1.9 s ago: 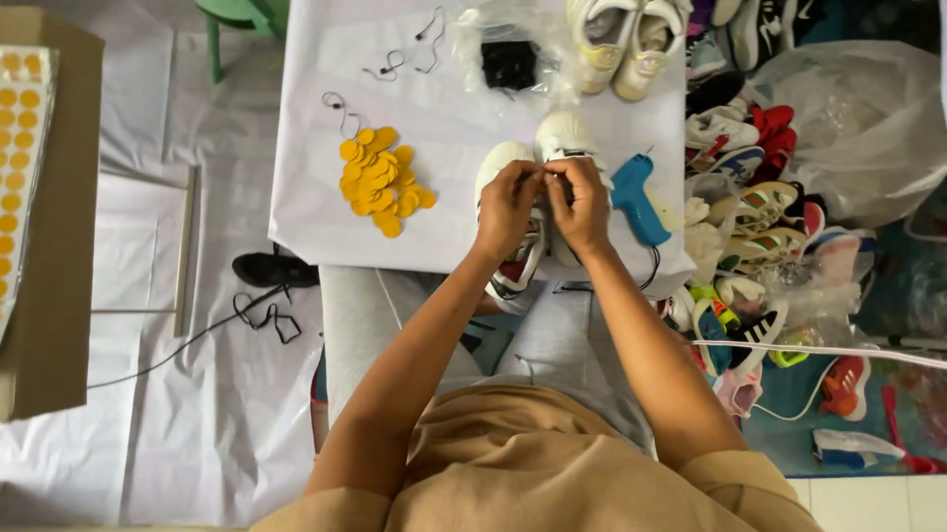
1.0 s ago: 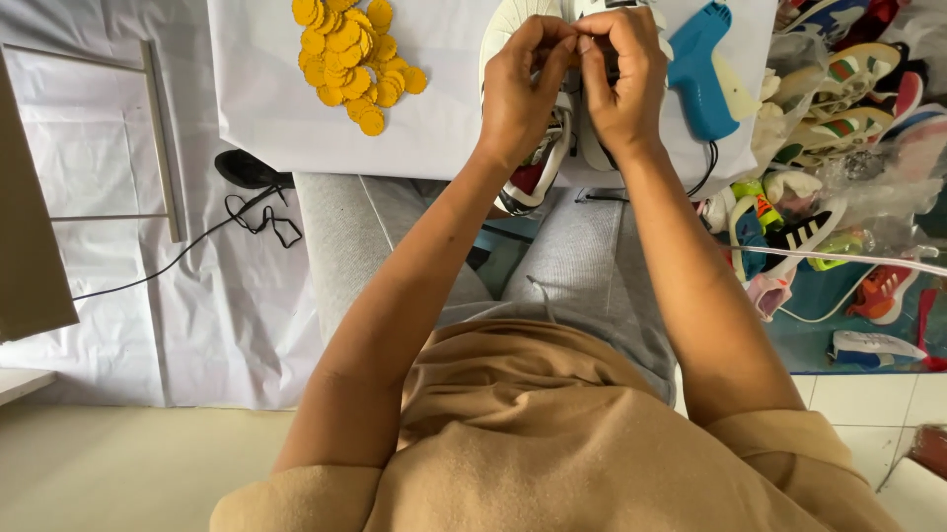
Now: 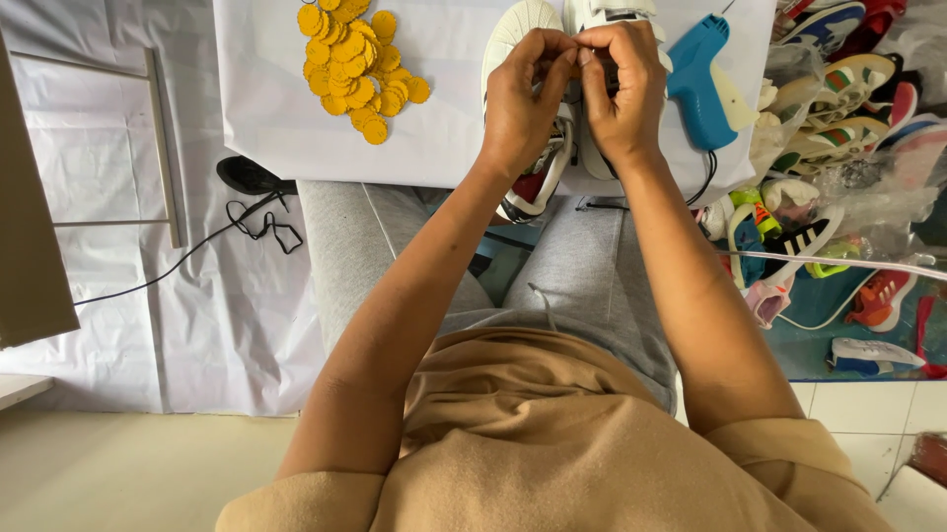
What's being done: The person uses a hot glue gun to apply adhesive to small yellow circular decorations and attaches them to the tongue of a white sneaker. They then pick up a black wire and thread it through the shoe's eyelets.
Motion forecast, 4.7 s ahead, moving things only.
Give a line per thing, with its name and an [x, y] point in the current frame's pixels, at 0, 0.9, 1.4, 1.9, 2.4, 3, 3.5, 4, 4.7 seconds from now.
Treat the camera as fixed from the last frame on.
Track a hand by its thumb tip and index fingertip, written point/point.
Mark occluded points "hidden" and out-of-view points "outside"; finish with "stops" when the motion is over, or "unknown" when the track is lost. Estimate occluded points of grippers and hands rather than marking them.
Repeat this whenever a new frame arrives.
right hand: [587, 52]/[577, 47] [577, 58]/[573, 49] [584, 47]/[579, 40] [584, 42]/[576, 41] [584, 39]/[577, 40] [576, 30]/[572, 32] [587, 25]/[569, 33] [575, 28]/[565, 34] [579, 27]/[571, 36]

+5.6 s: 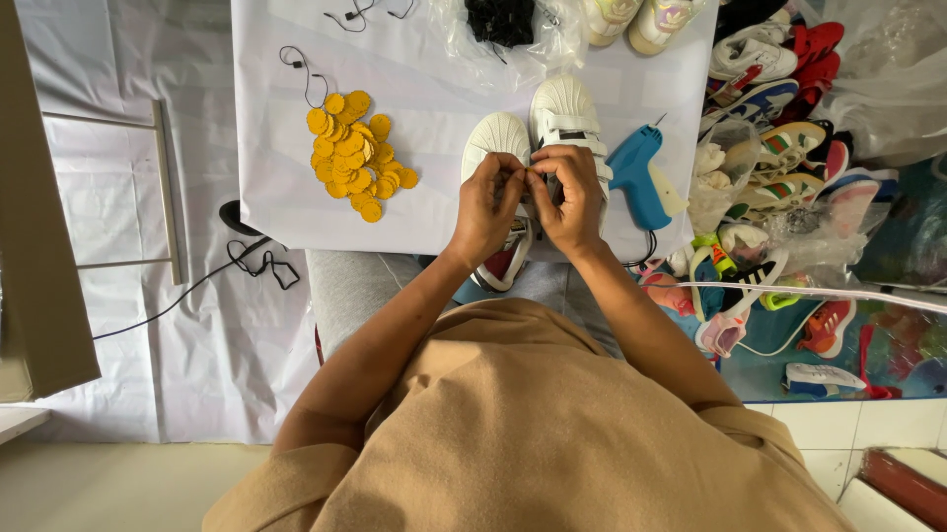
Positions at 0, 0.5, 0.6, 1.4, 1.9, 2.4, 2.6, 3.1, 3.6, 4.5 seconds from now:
right hand: [530, 170]/[533, 174] [535, 171]/[533, 176] [537, 171]/[533, 175] [537, 173]/[536, 173] [547, 167]/[534, 168] [535, 171]/[532, 170] [536, 171]/[534, 171] [556, 162]/[551, 157] [539, 173]/[528, 168] [630, 140]/[621, 139]

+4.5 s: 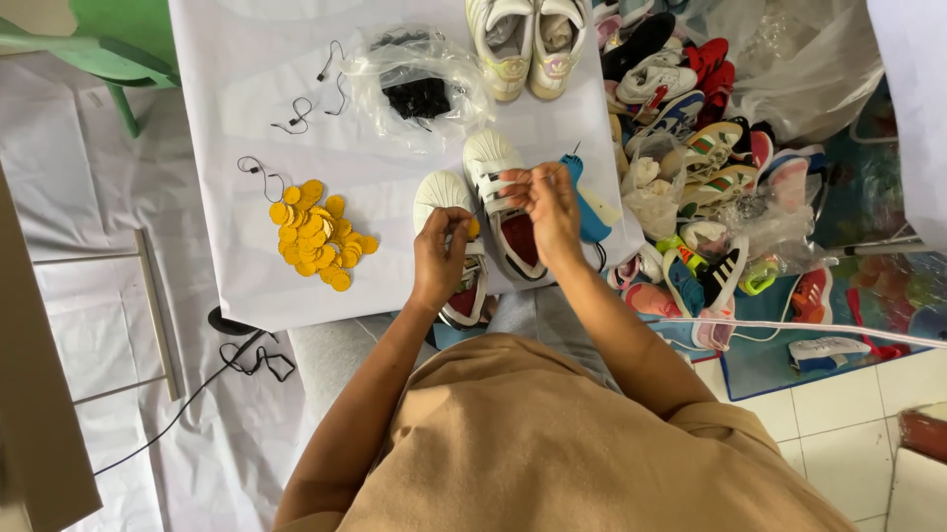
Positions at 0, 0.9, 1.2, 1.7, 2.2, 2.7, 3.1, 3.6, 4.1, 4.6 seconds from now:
left hand: [464, 222]/[470, 220] [471, 228]/[476, 227] [460, 225]/[466, 222] [469, 225]/[475, 222] [468, 225]/[475, 223] [471, 226]/[476, 224] [480, 230]/[477, 221] [474, 226]/[476, 221] [481, 228]/[489, 218] [479, 231]/[484, 219]
right hand: [541, 170]/[534, 170] [499, 214]/[498, 208] [495, 216]/[494, 204] [486, 226]/[476, 218] [484, 223]/[478, 221] [503, 210]/[500, 211] [505, 209]/[501, 210] [487, 228]/[489, 218] [492, 226]/[489, 223] [494, 224]/[492, 222]

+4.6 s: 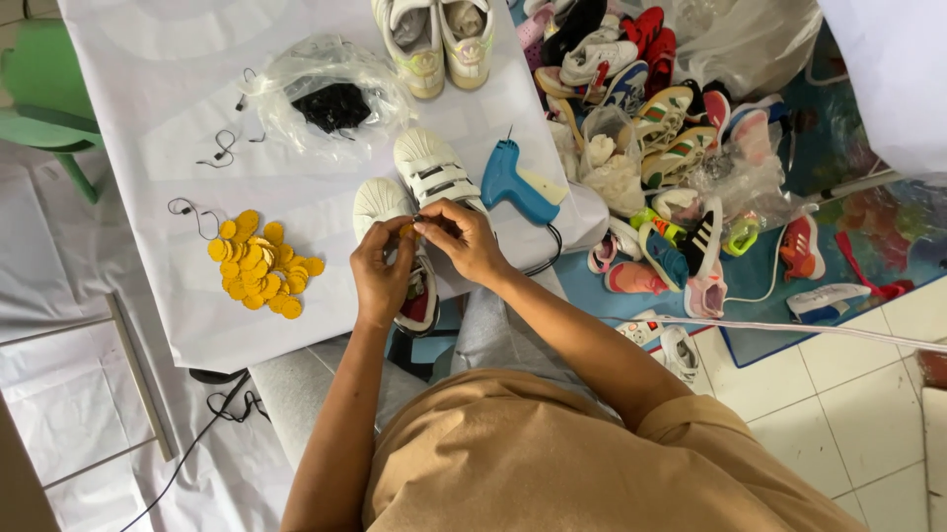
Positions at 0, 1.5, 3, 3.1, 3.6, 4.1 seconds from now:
right hand: [421, 223]/[418, 221] [440, 210]/[442, 202] [417, 226]/[414, 223] [421, 222]/[417, 222] [422, 223]/[416, 220] [413, 232]/[413, 225]

